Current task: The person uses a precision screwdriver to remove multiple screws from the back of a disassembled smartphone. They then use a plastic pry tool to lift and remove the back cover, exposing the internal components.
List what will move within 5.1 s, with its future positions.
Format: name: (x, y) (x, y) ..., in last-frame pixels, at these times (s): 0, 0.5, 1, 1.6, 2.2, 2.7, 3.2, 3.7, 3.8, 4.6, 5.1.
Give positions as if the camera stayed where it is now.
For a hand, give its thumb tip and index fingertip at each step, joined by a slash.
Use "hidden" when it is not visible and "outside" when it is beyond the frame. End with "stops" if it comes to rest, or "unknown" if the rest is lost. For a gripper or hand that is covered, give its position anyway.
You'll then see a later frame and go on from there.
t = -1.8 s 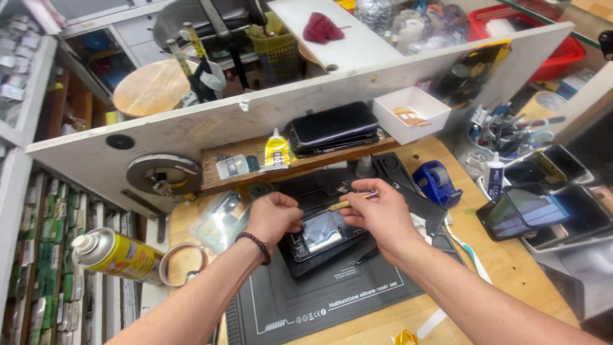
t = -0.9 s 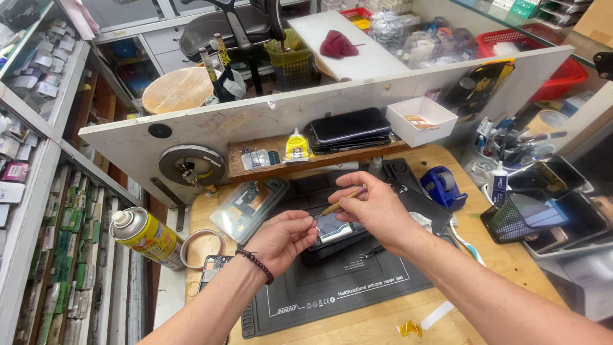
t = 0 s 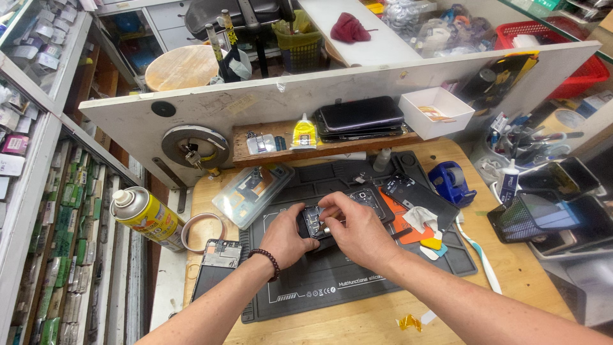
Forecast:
gold precision screwdriver: (328, 228) (328, 217) (327, 226) (307, 222) (306, 217) (307, 219) (306, 213) (306, 215) (310, 212) (365, 182) (376, 172)
opened smartphone with exposed battery: (340, 213) (339, 211) (340, 213) (342, 209) (343, 209) (345, 207) (342, 205) (340, 206) (341, 206) (333, 198) (333, 194)
left hand: (318, 247)/(302, 205) (315, 245)/(300, 205) (316, 245)/(299, 205) (315, 241)/(298, 204) (316, 240)/(300, 209) (317, 243)/(301, 206) (315, 241)/(302, 209) (314, 240)/(299, 202) (314, 242)/(299, 205) (312, 238)/(299, 198) (312, 235)/(300, 198)
right hand: (329, 219)/(323, 207) (331, 211)/(329, 199) (331, 217)/(332, 205) (306, 231)/(311, 219) (314, 227)/(309, 211) (310, 229)/(319, 219) (309, 221)/(310, 208) (308, 222)/(305, 207) (313, 221)/(311, 203) (371, 175)/(376, 171) (380, 165)/(384, 164)

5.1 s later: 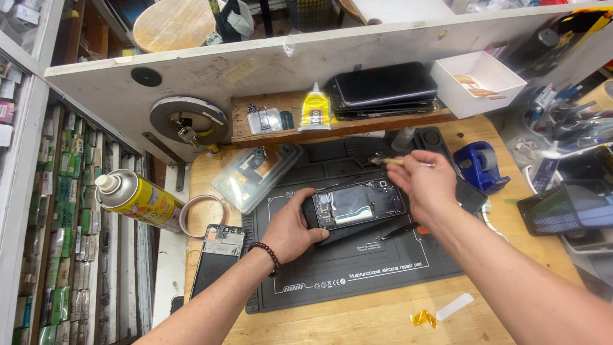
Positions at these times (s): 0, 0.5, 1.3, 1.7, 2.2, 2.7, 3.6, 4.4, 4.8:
gold precision screwdriver: (402, 163) (392, 146) (384, 161) (372, 182) (355, 202) (353, 196) (357, 206) (400, 206) (407, 202)
left hand: (326, 237)/(313, 192) (325, 233)/(311, 189) (310, 211)/(302, 197) (307, 209)/(313, 208) (316, 210)/(319, 217) (298, 203)/(311, 211) (308, 206)/(309, 218) (336, 157)/(335, 159) (324, 163)/(325, 161)
right hand: (407, 156)/(412, 153) (394, 140)/(395, 134) (398, 154)/(398, 146) (382, 175)/(380, 166) (366, 193)/(363, 184) (370, 188)/(364, 180) (372, 196)/(364, 188) (415, 199)/(408, 192) (421, 195)/(413, 189)

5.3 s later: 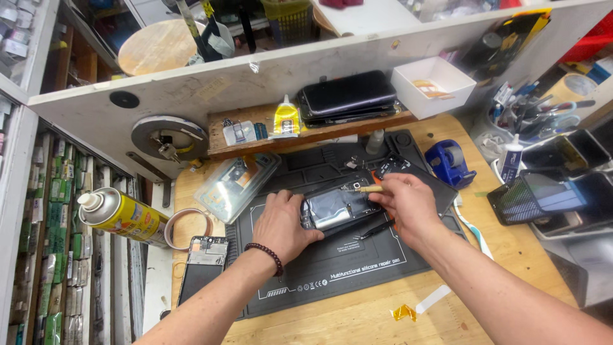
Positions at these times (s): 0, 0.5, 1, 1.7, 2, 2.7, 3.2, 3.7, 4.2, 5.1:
gold precision screwdriver: (372, 189) (400, 223) (390, 248) (405, 238) (391, 249) (420, 248) stops
opened smartphone with exposed battery: (337, 207) (338, 209) (340, 208) (302, 201) (320, 219) (336, 207) (335, 207) (332, 216) (343, 207) (340, 202)
black support pad: (341, 229) (352, 226) (356, 225) (319, 216) (338, 231) (357, 222) stops
small thin pry tool: hidden hidden hidden hidden hidden hidden hidden hidden (411, 201) (375, 185)
black curved tweezers: (375, 230) (375, 230) (375, 230) (387, 233) (381, 239) (386, 233) (389, 232) (392, 231) (395, 230) hidden
left hand: (322, 238)/(302, 199) (328, 244)/(313, 201) (332, 244)/(316, 202) (300, 244)/(278, 186) (318, 263)/(298, 203) (343, 236)/(317, 189) (340, 231)/(321, 206) (318, 205)/(304, 185) (347, 235)/(329, 196) (344, 231)/(324, 202)
right hand: (385, 182)/(384, 176) (404, 205)/(401, 201) (393, 233)/(388, 222) (404, 216)/(403, 215) (389, 230)/(393, 229) (391, 208)/(402, 188) (368, 217)/(362, 205) (373, 224)/(365, 206) (404, 201)/(403, 195) (379, 198)/(375, 195)

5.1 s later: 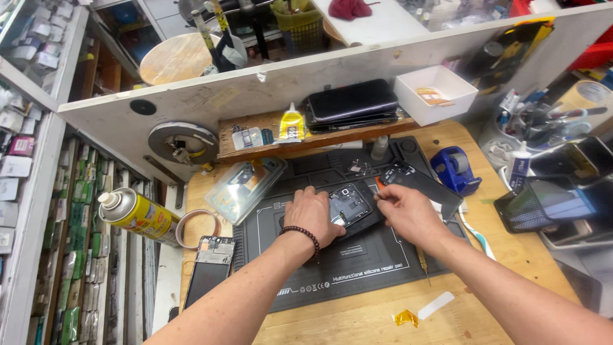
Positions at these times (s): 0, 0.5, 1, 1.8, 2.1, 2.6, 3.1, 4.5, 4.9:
opened smartphone with exposed battery: (341, 207) (340, 207) (338, 207) (339, 204) (341, 203) (340, 203) (340, 202) (327, 203) (324, 201)
small thin pry tool: (374, 191) (373, 205) (367, 203) (356, 181) (358, 178) (362, 186) (362, 182) (332, 183) (293, 186)
left hand: (343, 234)/(324, 206) (341, 234)/(322, 207) (340, 234)/(323, 206) (339, 229)/(324, 201) (340, 229)/(325, 201) (342, 229)/(325, 202) (340, 230)/(327, 200) (325, 223)/(324, 206) (320, 225)/(322, 204)
right hand: (378, 203)/(374, 200) (377, 211)/(375, 206) (371, 207)/(373, 205) (358, 186)/(360, 186) (361, 183)/(360, 184) (362, 190)/(367, 186) (363, 188)/(364, 190) (337, 184)/(338, 184) (299, 186)/(298, 183)

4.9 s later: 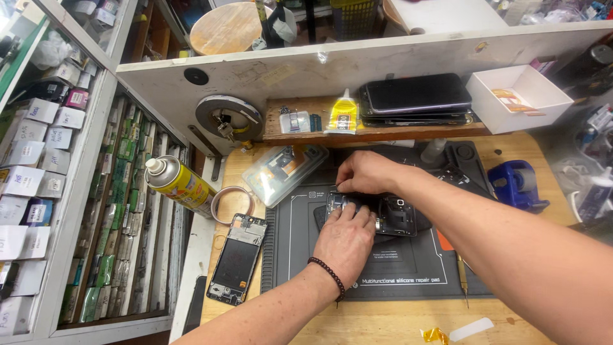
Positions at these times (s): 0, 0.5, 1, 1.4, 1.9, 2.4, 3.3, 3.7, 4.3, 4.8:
small thin pry tool: (336, 188) (338, 190) (337, 190) (390, 195) (335, 187) (331, 192) (347, 193) (390, 194) (404, 196) (380, 194)
right hand: (343, 190)/(343, 185) (345, 192)/(346, 188) (345, 193)/(347, 188) (395, 199)/(395, 197) (339, 190)/(339, 186) (336, 194)/(335, 190) (355, 196)/(355, 191) (394, 198)/(394, 197) (411, 201)/(411, 200) (384, 198)/(385, 194)

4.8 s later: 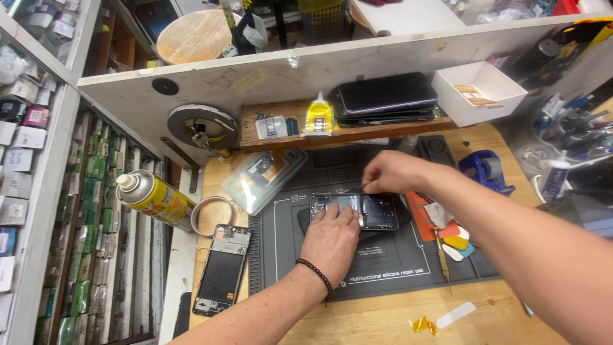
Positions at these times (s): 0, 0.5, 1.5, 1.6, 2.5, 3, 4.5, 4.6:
opened smartphone with exposed battery: (355, 211) (353, 209) (369, 218) (365, 219) (359, 213) (356, 209) (345, 215) (346, 215)
small thin pry tool: (363, 189) (380, 188) (403, 208) (401, 205) (377, 189) (397, 190) (386, 210) (385, 209)
left hand: (350, 234)/(353, 214) (348, 233)/(351, 217) (368, 245)/(355, 211) (367, 246)/(348, 212) (370, 244)/(343, 211) (365, 234)/(336, 204) (362, 246)/(353, 226) (361, 246)/(349, 223)
right hand: (367, 192)/(367, 188) (383, 191)/(384, 186) (407, 212)/(408, 212) (402, 213)/(402, 211) (379, 193)/(382, 192) (398, 195)/(401, 191) (391, 212)/(389, 210) (389, 211)/(389, 209)

